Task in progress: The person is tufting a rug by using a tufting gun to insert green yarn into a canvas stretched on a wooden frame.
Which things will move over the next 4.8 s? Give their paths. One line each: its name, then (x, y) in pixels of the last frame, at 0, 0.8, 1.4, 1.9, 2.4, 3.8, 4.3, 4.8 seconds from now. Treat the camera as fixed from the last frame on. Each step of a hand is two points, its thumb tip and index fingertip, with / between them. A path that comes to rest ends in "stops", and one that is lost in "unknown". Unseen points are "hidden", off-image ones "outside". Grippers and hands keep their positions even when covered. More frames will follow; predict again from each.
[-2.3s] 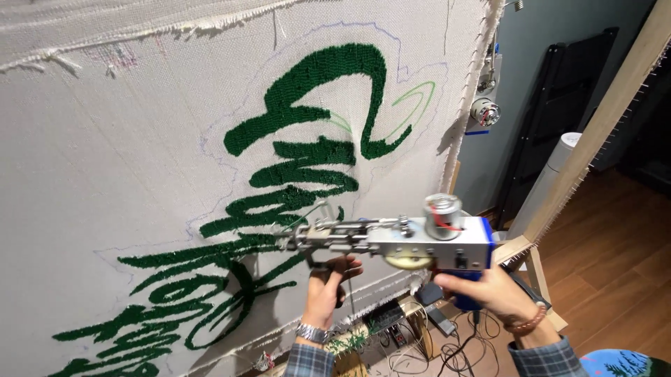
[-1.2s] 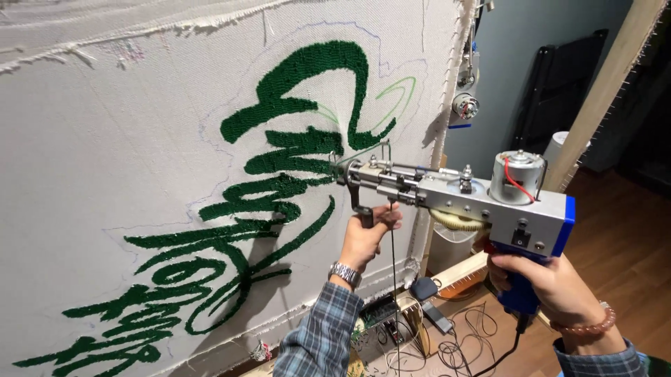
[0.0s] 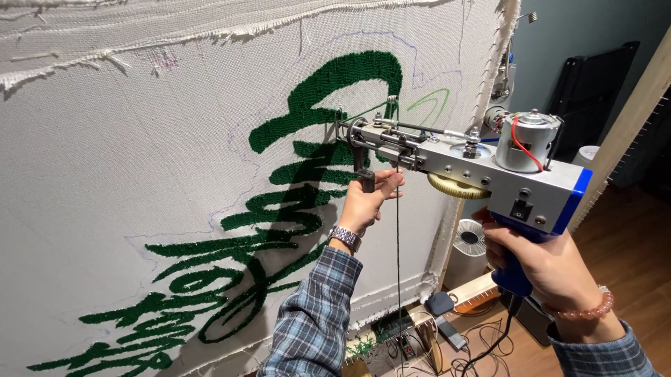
silver and blue tufting gun: (467, 170) (478, 174) (477, 172) (457, 162) (419, 153) (405, 155) (466, 155) (494, 148)
green yarn strand: (398, 209) (404, 212) (404, 212) (396, 205) (378, 196) (377, 189) (400, 196) (409, 200)
left hand: (398, 177)/(398, 173) (406, 180)/(405, 177) (409, 179)/(407, 175) (401, 167)/(402, 169) (373, 160)/(379, 156) (365, 157)/(371, 148) (400, 175)/(408, 168) (409, 179)/(415, 174)
right hand: (487, 228)/(482, 229) (495, 229)/(488, 228) (497, 229)/(496, 237) (482, 220)/(482, 218) (456, 208)/(464, 177) (468, 198)/(457, 178) unknown

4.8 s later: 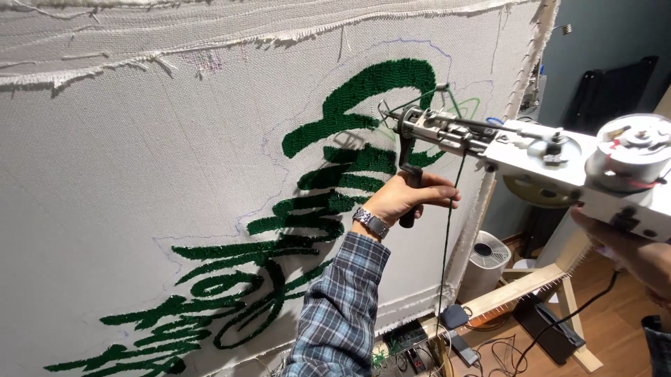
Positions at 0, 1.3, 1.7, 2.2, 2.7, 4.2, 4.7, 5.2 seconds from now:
silver and blue tufting gun: (547, 162) (514, 162) (492, 156) (455, 155) (452, 154) (475, 159) (532, 169) (544, 179)
green yarn strand: (450, 215) (436, 215) (425, 209) (411, 200) (415, 199) (441, 204) (462, 216) (471, 224)
left hand: (452, 193)/(455, 187) (448, 195)/(452, 191) (439, 179)/(442, 178) (415, 160)/(416, 154) (412, 164)/(415, 154) (426, 164)/(427, 156) (456, 195)/(462, 179) (470, 209)/(472, 190)

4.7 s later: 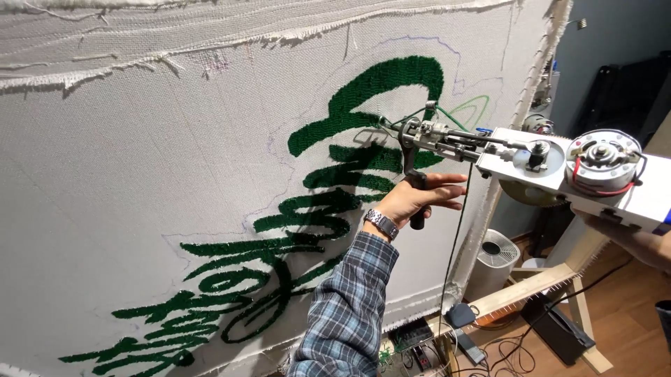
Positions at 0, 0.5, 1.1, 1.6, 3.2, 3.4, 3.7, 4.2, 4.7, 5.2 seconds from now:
silver and blue tufting gun: (533, 168) (545, 178) (520, 209) (505, 230) (458, 307) (458, 303) (448, 308) (483, 291) (521, 264) (526, 238)
green yarn strand: (461, 215) (470, 223) (441, 260) (429, 281) hidden hidden (402, 216) (420, 303) (439, 296) (455, 281)
left hand: (455, 194)/(462, 177) (468, 207)/(472, 189) (436, 235)/(443, 221) (406, 269)/(430, 244) (402, 274)/(387, 280) (401, 273)/(387, 280) (396, 275)/(387, 282) (405, 277)/(406, 269) (436, 263)/(431, 258) (441, 246)/(437, 243)

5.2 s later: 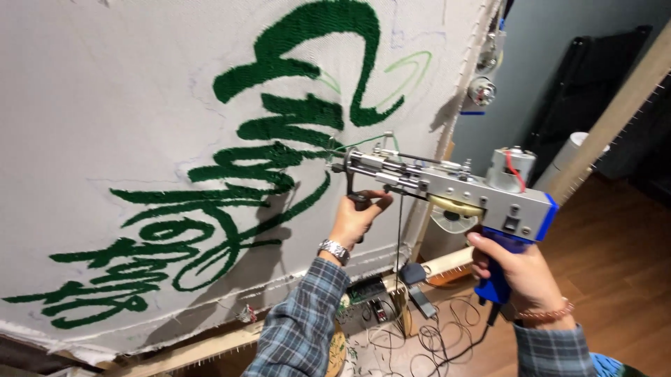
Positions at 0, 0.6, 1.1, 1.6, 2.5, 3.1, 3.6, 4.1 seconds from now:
silver and blue tufting gun: (461, 193) (463, 149) (452, 139) (446, 141) (401, 138) (429, 140) (466, 152) (444, 151)
green yarn strand: (399, 230) (393, 183) (390, 174) (386, 177) (367, 169) (375, 170) (381, 182) (375, 186)
left hand: (390, 199)/(388, 197) (389, 148)/(385, 146) (386, 141)/(383, 142) (383, 143)/(379, 142) (365, 131)/(357, 133) (365, 143)/(376, 135) (388, 154)/(396, 155) (379, 155)/(389, 152)
right hand: (470, 238)/(476, 239) (469, 201)/(478, 201) (457, 192)/(463, 195) (445, 193)/(450, 195) (387, 188)/(395, 183) (419, 195)/(428, 199) (463, 211)/(472, 216) (445, 209)/(452, 211)

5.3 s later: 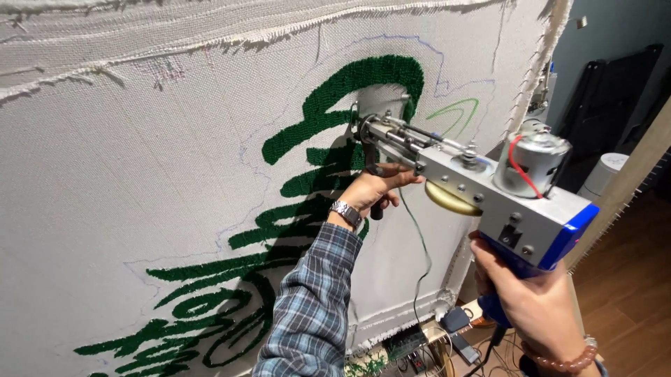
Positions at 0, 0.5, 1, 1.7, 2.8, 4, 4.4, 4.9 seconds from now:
silver and blue tufting gun: (463, 181) (508, 199) (553, 213) (571, 210) (561, 214) (506, 200) (489, 193) (459, 184)
green yarn strand: (416, 225) (439, 236) (455, 248) (472, 237) (464, 244) (431, 240) (426, 237) (415, 225)
left hand: (413, 178)/(415, 178) (437, 200)/(440, 196) (460, 215)/(463, 211) (365, 142)/(367, 140) (387, 186)/(399, 178) (435, 208)/(432, 209) (434, 206)/(431, 204) (419, 189)/(416, 186)
right hand: (472, 250)/(474, 247) (523, 268)/(530, 267) (567, 283)/(577, 292) (582, 281)/(578, 286) (573, 287)/(577, 294) (526, 271)/(519, 264) (509, 265)/(509, 248) (476, 252)/(483, 230)

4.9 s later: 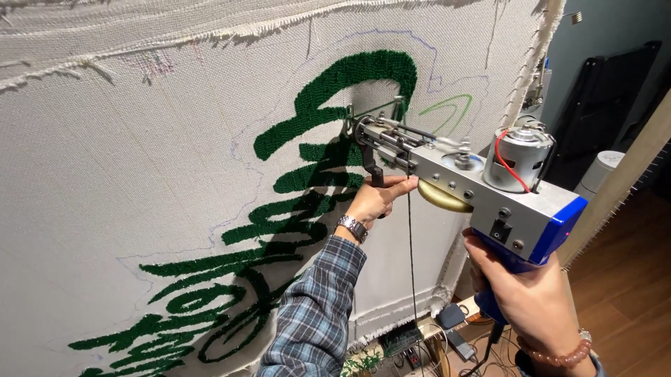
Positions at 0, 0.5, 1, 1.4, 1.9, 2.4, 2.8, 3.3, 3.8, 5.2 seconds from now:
silver and blue tufting gun: (454, 178) (474, 183) (533, 203) (559, 206) (548, 207) (516, 202) (500, 190) (462, 182) (486, 188) (508, 199)
green yarn strand: (410, 220) (413, 224) (436, 232) (459, 230) (452, 233) (429, 240) (426, 233) (411, 226) (422, 226) (429, 245)
left hand: (415, 184)/(412, 181) (421, 194)/(425, 182) (447, 212)/(445, 212) (357, 144)/(386, 145) (396, 193)/(405, 177) (435, 208)/(438, 194) (433, 202)/(432, 191) (419, 187)/(417, 184) (427, 193)/(428, 187) (437, 213)/(439, 211)
right hand: (469, 246)/(477, 225) (492, 253)/(495, 246) (544, 272)/(557, 284) (567, 273)/(578, 288) (562, 279)/(558, 275) (536, 273)/(542, 269) (520, 265)/(516, 253) (479, 254)/(482, 236) (501, 260)/(505, 250) (529, 274)/(529, 268)

